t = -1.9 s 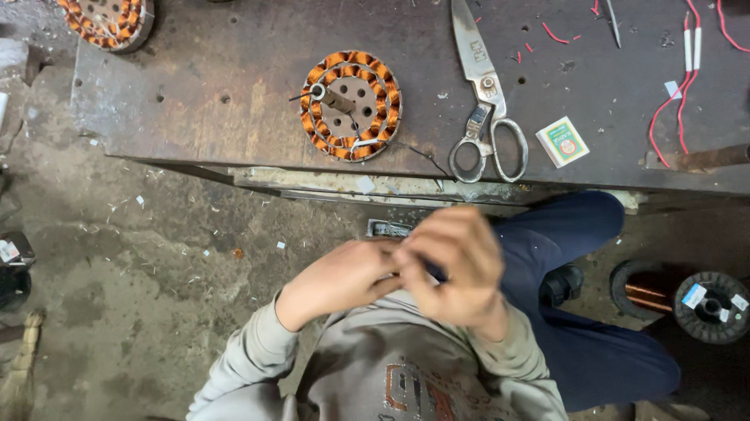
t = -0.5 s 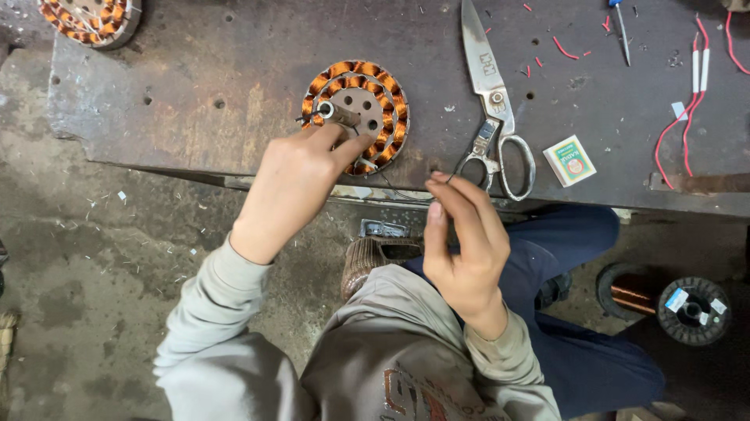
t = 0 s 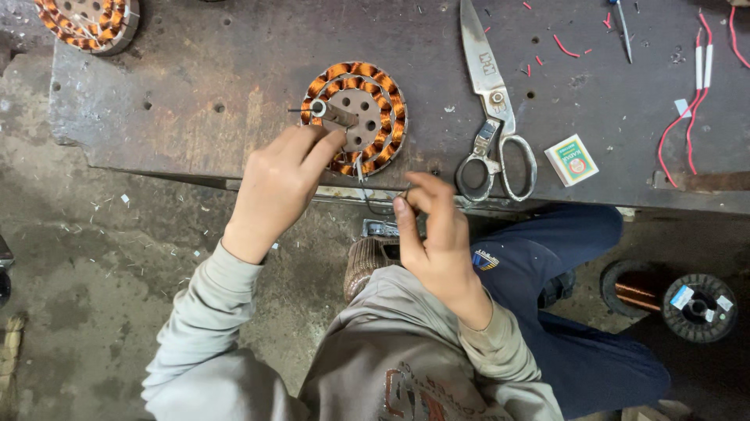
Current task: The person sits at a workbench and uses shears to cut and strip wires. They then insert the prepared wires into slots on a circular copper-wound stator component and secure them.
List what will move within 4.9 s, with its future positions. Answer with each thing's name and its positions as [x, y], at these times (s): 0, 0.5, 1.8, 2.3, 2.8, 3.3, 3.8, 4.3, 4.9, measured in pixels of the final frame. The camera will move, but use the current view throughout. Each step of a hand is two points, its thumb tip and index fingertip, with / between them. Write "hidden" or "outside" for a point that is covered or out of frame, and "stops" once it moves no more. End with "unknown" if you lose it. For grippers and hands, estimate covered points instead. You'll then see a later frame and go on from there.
round copper-wound stator: [355, 118] [350, 110] [349, 133] [336, 132] [341, 133] [354, 130] [379, 112] [388, 113] [383, 119]
thin black lead wire: [377, 212] [366, 225] [383, 192] [376, 194] [376, 184] [381, 170] [385, 154] [390, 137] [408, 136]
left hand: [324, 157]/[340, 131] [327, 139]/[324, 128] [359, 163]/[364, 137] [348, 157]/[358, 119] [360, 158]/[366, 140] [353, 151]/[362, 134] [361, 167]/[366, 142] [357, 176]/[362, 152] [347, 173]/[340, 160]
right hand: [398, 204]/[412, 178] [383, 217]/[386, 201] [388, 182]/[392, 178] [378, 180]/[384, 173] [373, 181]/[381, 175] [369, 159]/[375, 140] [375, 153]/[372, 138] [404, 131]/[407, 130] [435, 124]/[426, 126]

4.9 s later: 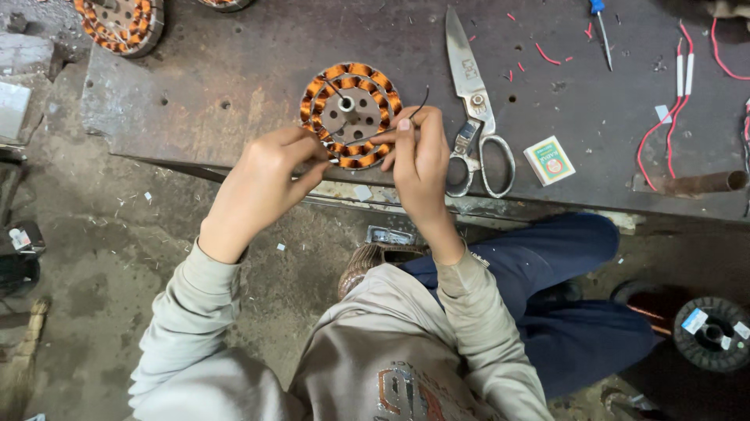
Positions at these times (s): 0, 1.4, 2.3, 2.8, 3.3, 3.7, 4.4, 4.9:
round copper-wound stator: [350, 115] [349, 90] [355, 105] [356, 125] [353, 103] [362, 80] [365, 90] [359, 87]
thin black lead wire: [381, 133] [367, 106] [374, 131] [379, 149] [380, 124] [381, 102] [389, 162] [368, 165]
left hand: [324, 169]/[317, 156] [323, 136]/[315, 132] [328, 146]/[319, 141] [327, 171]/[326, 157] [326, 142]/[317, 132] [337, 108]/[331, 105] [341, 115]/[329, 109] [334, 97]/[325, 94]
right hand: [407, 122]/[400, 125] [394, 105]/[395, 110] [396, 122]/[397, 129] [397, 138]/[396, 144] [398, 112]/[398, 122] [392, 103]/[411, 82] [375, 123]/[419, 77] [350, 147]/[404, 79]

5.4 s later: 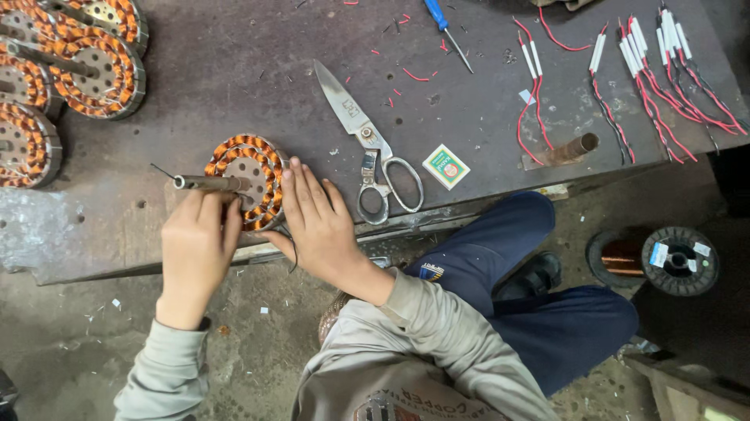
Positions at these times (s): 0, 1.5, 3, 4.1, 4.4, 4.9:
round copper-wound stator: [247, 181] [256, 203] [245, 220] [232, 226] [188, 233] [146, 265]
large metal shears: [368, 136] [368, 136] [368, 136] [358, 168] [388, 145] [371, 138]
thin black lead wire: [292, 243] [314, 266] [321, 274] [300, 232] [272, 238] [272, 238]
green and white matchbox: [445, 166] [445, 166] [445, 166] [445, 166] [456, 201] [404, 219]
left hand: [234, 202]/[227, 199] [253, 223]/[242, 220] [258, 235]/[243, 233] [243, 212]/[238, 204] [205, 208]/[188, 204] [182, 238]/[167, 232]
right hand: [263, 233]/[290, 170] [268, 251]/[303, 172] [278, 262]/[299, 182] [347, 212]/[355, 180] [363, 178]/[386, 145] [258, 159]/[268, 110]

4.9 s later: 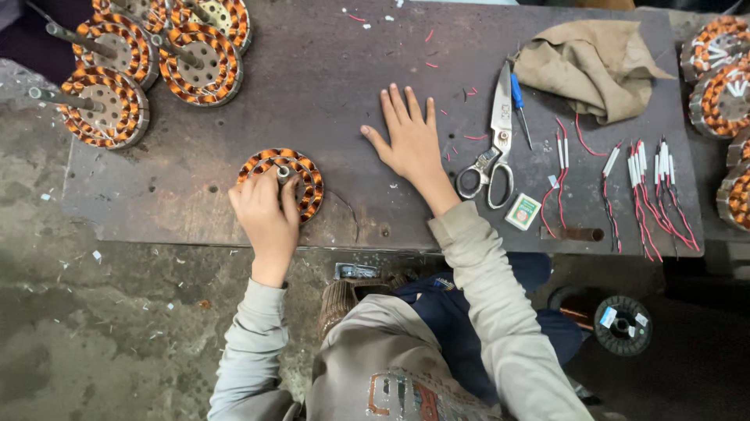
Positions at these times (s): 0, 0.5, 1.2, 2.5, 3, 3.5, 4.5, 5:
round copper-wound stator: [281, 186] [265, 188] [268, 185] [291, 181] [293, 141] stops
blue-grey metal fan with bracket: hidden hidden hidden outside [367, 8] outside outside outside
left hand: [292, 173]/[281, 164] [282, 180]/[273, 170] [282, 174]/[271, 169] [293, 170]/[278, 161] [287, 189]/[267, 173] [280, 29]/outside [347, 27]/[341, 16] [379, 94]/[378, 82]
right hand: [363, 124]/[384, 83] [362, 124]/[375, 84] [370, 115]/[387, 80] [496, 142]/[504, 87] [451, 174]/[448, 150] [396, 172]/[419, 153] [394, 161]/[411, 132] [402, 147]/[422, 113]

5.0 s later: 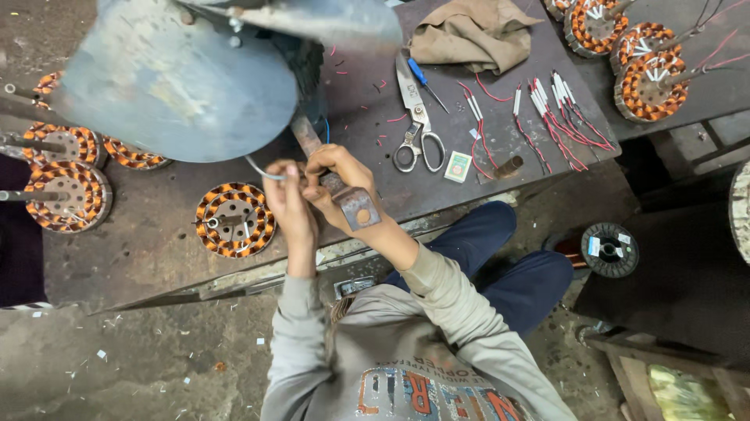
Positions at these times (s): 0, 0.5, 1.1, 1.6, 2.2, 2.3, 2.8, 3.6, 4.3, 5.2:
blue-grey metal fan with bracket: [252, 64] [250, 77] [281, 104] stops
grey fan cable: [265, 172] [137, 198] [310, 292] [441, 249] [461, 250] [458, 247] [423, 252] [443, 239] [427, 236] outside
yellow-handled screwdriver: hidden hidden [467, 236] [576, 258] [521, 182] [518, 181] [492, 216] [534, 213] [488, 289] hidden
left hand: [292, 170]/[289, 162] [232, 218]/[232, 189] [344, 272]/[347, 259] [420, 252]/[432, 230] [526, 207]/[529, 196] [519, 206]/[523, 197] [475, 123]/[487, 141] [493, 167]/[472, 140] [495, 188]/[495, 177] [568, 312]/[584, 307]
right hand: [304, 192]/[313, 166] [310, 198]/[316, 183] [361, 264]/[351, 231] [579, 244]/[526, 261] [571, 245]/[539, 229] [558, 249]/[535, 228] [524, 244]/[503, 261] [558, 227]/[534, 241] [551, 225]/[550, 212] [684, 323]/[706, 321]

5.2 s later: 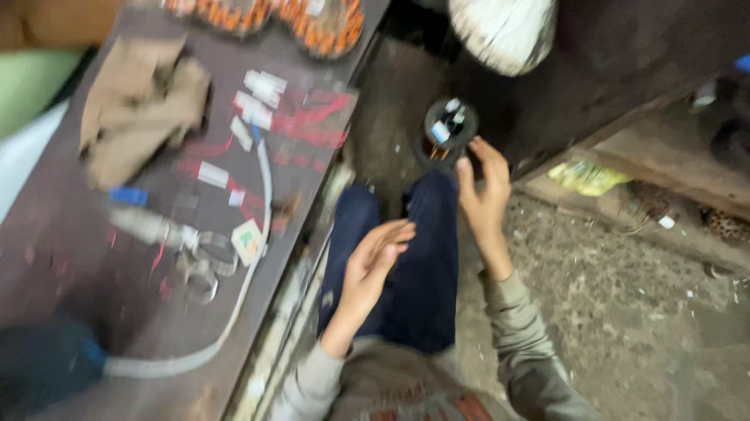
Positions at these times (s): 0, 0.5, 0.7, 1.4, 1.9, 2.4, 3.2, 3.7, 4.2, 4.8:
left hand: [395, 244]/[404, 221] [436, 188]/[439, 171] [518, 84]/[524, 64] unknown
right hand: [466, 155]/[476, 138] outside outside unknown

